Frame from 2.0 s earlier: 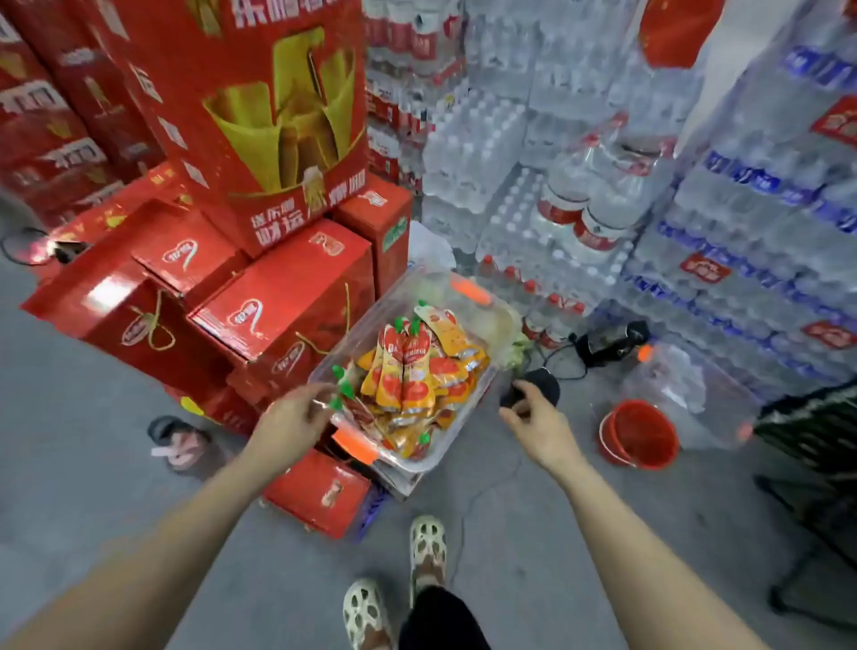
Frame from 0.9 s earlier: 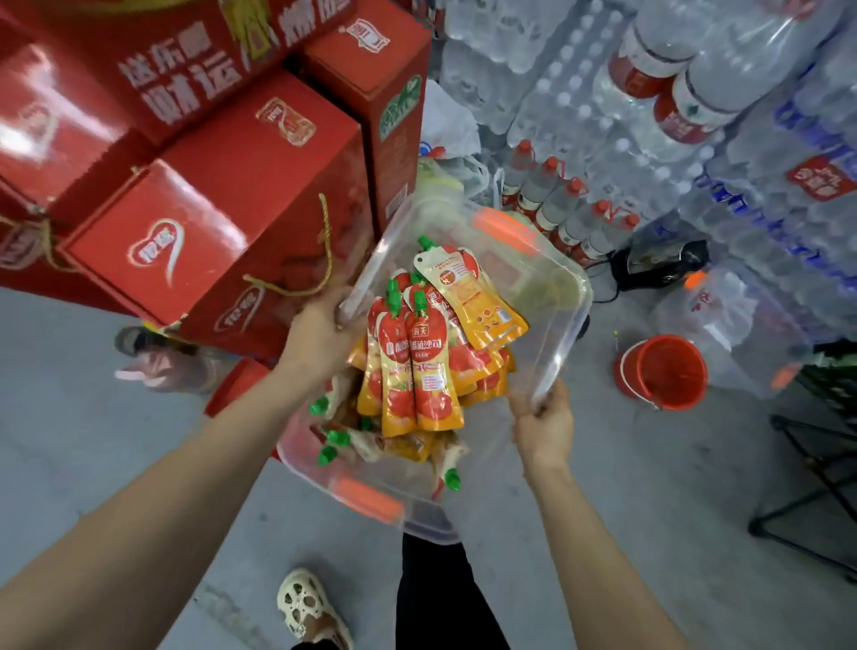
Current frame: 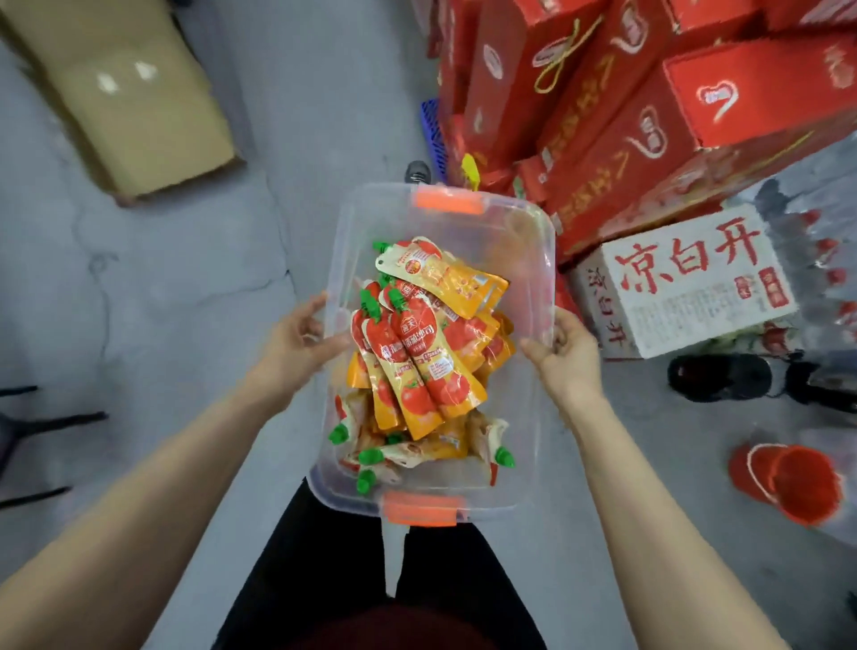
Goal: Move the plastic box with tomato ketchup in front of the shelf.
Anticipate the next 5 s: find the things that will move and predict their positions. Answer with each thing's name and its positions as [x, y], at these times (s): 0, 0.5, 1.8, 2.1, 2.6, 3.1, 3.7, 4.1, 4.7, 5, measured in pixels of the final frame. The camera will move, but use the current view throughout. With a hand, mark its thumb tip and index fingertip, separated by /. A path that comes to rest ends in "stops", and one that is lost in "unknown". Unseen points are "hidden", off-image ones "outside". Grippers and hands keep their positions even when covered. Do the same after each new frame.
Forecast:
clear plastic box with orange latches: [435, 351] [276, 166] outside outside outside outside outside outside outside outside
ketchup pouch with green cap: [445, 275] [250, 83] outside outside outside outside outside outside outside outside
ketchup pouch with green cap: [399, 373] [231, 193] outside outside outside outside outside outside outside outside
ketchup pouch with green cap: [437, 357] [260, 163] outside outside outside outside outside outside outside outside
left hand: [351, 337]/[334, 297] [164, 157]/[141, 126] outside outside outside outside outside outside outside outside
right hand: [514, 340]/[534, 314] [353, 138]/[374, 109] outside outside outside outside outside outside outside outside

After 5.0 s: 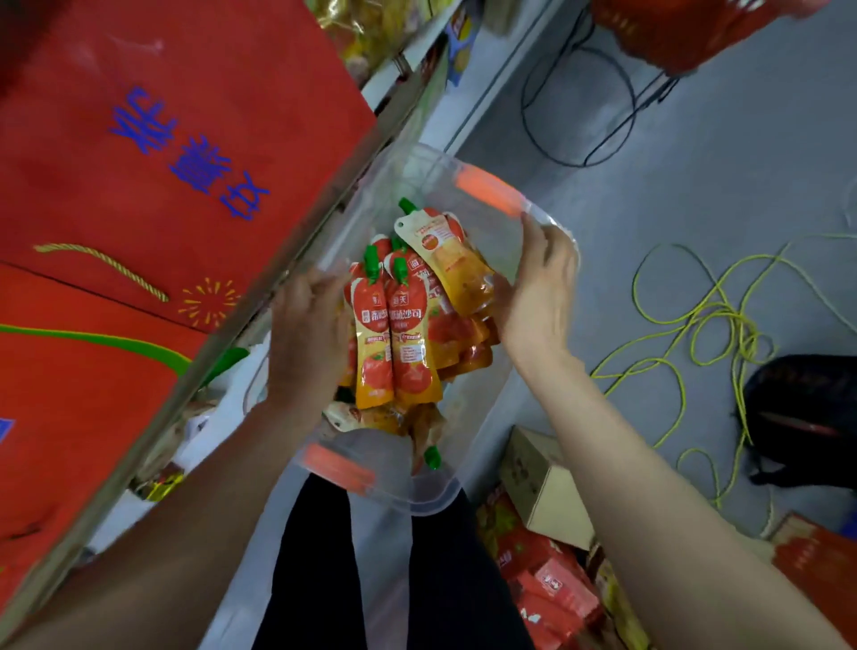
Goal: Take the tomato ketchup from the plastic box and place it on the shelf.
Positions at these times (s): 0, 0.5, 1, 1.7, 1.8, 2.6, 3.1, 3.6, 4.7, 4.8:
ketchup pouch with green cap: [451, 260] [443, 247] [473, 317] hidden hidden hidden hidden hidden hidden hidden
ketchup pouch with green cap: [371, 338] [378, 321] [353, 380] hidden hidden hidden hidden hidden hidden hidden
left hand: [341, 319]/[345, 272] [391, 343]/[356, 307] [371, 377]/[355, 336] unknown
right hand: [504, 277]/[535, 218] [439, 278]/[459, 229] [453, 307]/[455, 295] unknown

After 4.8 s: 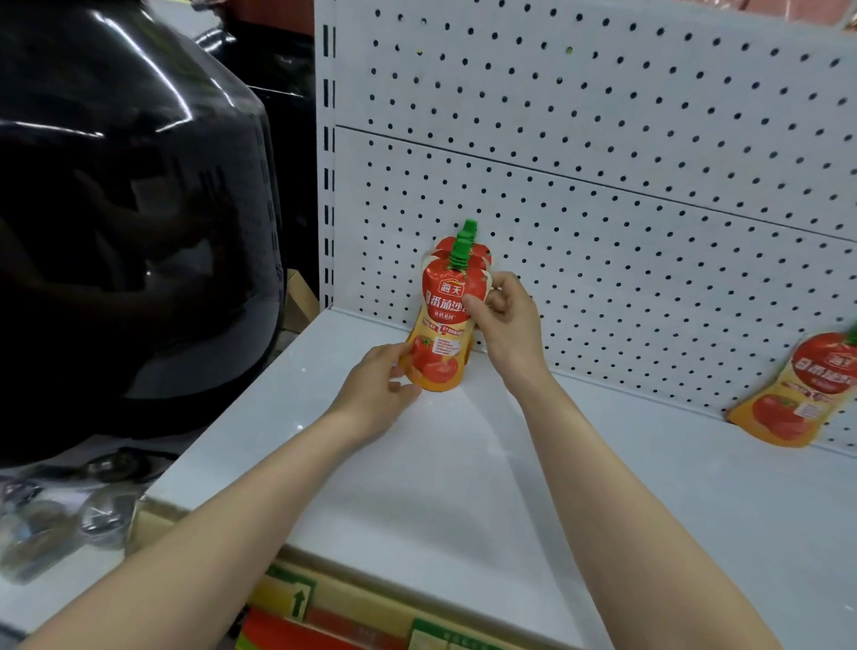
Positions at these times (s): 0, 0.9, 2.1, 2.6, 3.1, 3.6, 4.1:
ketchup pouch with green cap: [446, 322] [448, 292] stops
left hand: [418, 381]/[410, 339] [453, 442]/[466, 415] outside outside outside outside outside
right hand: [466, 297]/[472, 292] [563, 436]/[558, 410] outside outside outside outside outside

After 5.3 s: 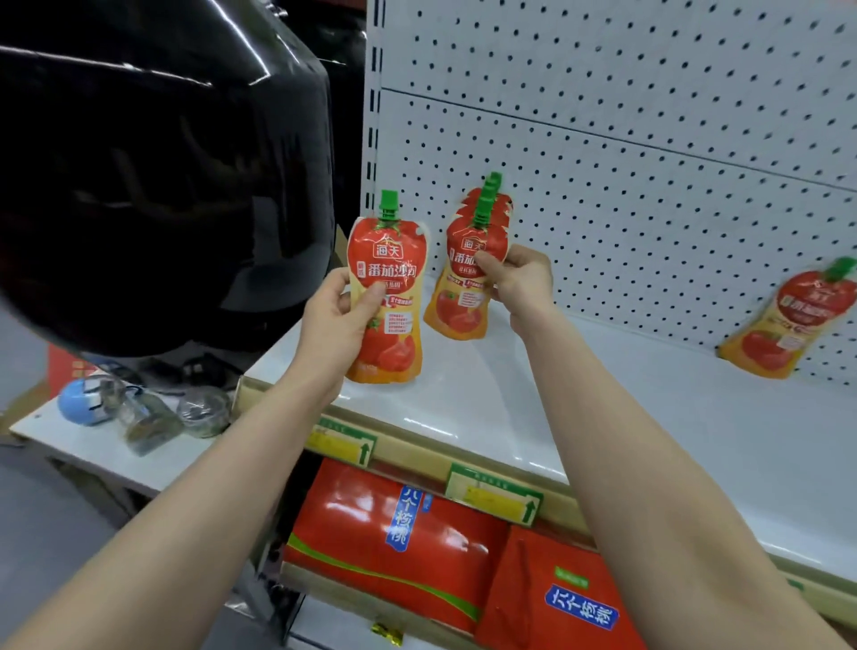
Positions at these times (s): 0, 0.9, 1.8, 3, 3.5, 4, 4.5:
ketchup pouch with green cap: [467, 279] [476, 257] stops
ketchup pouch with green cap: [386, 299] [463, 316] [463, 297] hidden hidden hidden hidden
left hand: [381, 280]/[379, 277] [434, 345]/[432, 318] [446, 344]/[435, 306] outside outside outside outside
right hand: [474, 256]/[478, 256] [493, 271]/[485, 276] [486, 261]/[483, 268] outside outside outside outside

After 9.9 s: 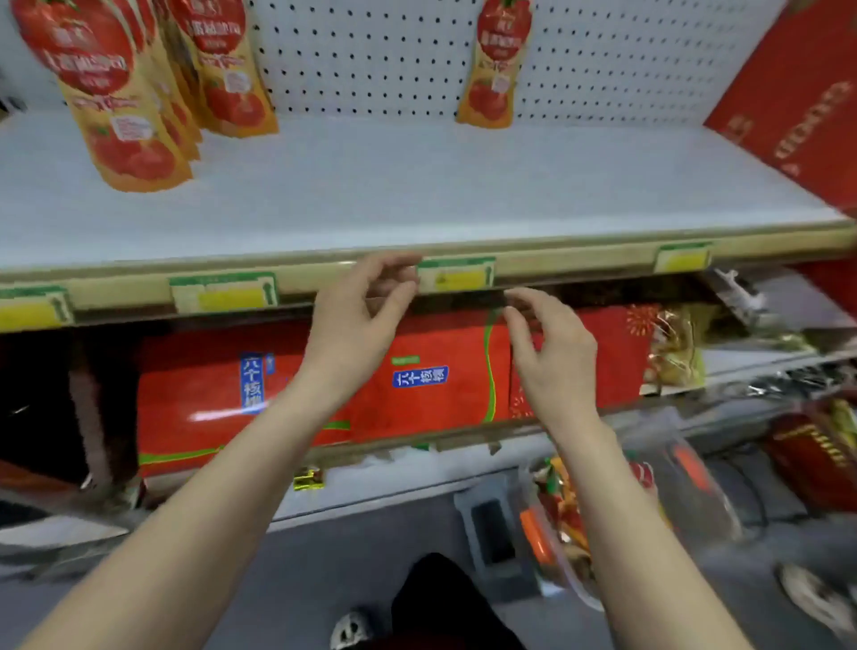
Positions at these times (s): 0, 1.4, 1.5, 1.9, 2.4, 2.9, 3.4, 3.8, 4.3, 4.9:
ketchup pouch with green cap: hidden [638, 487] [639, 489] [643, 496] [640, 486] [536, 403] [352, 165] [263, 81] [215, 61] outside
ketchup pouch with green cap: hidden [595, 488] [595, 494] [598, 501] [565, 488] [437, 412] [181, 229] [82, 126] [118, 118] [184, 120]
left hand: [409, 289]/[421, 262] [585, 496]/[581, 453] [593, 503]/[580, 464] [606, 502]/[585, 479] [566, 482]/[561, 477] [434, 407]/[439, 391] [171, 215]/[164, 206] [62, 106]/[60, 108] [103, 103]/[92, 95] [178, 110]/[164, 93]
right hand: [515, 311]/[510, 295] [626, 498]/[649, 491] [633, 504]/[651, 493] [629, 495]/[643, 486] [637, 466]/[636, 456] [535, 377]/[533, 366] [343, 115]/[346, 133] [259, 60]/[263, 55] [210, 31]/[219, 32] outside/[179, 19]

